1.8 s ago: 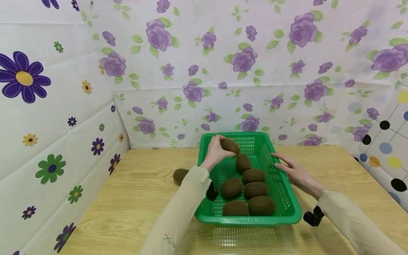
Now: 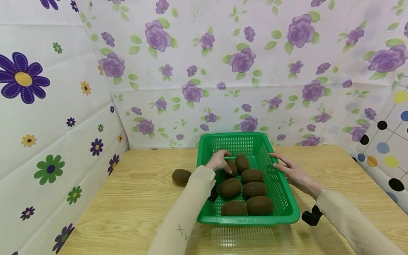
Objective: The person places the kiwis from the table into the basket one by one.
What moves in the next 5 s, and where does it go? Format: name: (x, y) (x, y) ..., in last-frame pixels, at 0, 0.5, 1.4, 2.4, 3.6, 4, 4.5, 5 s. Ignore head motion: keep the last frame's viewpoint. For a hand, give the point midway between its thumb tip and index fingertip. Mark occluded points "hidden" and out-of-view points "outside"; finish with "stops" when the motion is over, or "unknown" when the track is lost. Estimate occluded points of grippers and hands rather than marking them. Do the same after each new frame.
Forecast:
brown kiwi: (182, 177) (182, 177) (182, 177) (182, 177) (180, 177) (180, 178) (177, 170) (181, 160)
left hand: (229, 162) (228, 146) (197, 141) (180, 165) (180, 173) (179, 174) (175, 167) (180, 157)

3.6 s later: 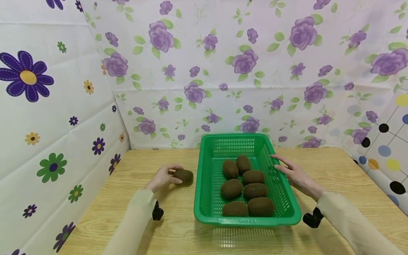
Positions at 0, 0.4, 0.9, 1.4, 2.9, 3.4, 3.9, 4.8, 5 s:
brown kiwi: (183, 177) (182, 177) (179, 170) (184, 159) (227, 146) (229, 147) (226, 151) (225, 154) (225, 156)
left hand: (181, 173) (181, 174) (177, 167) (181, 157) (225, 145) (227, 146) (224, 149) (221, 152) (220, 152)

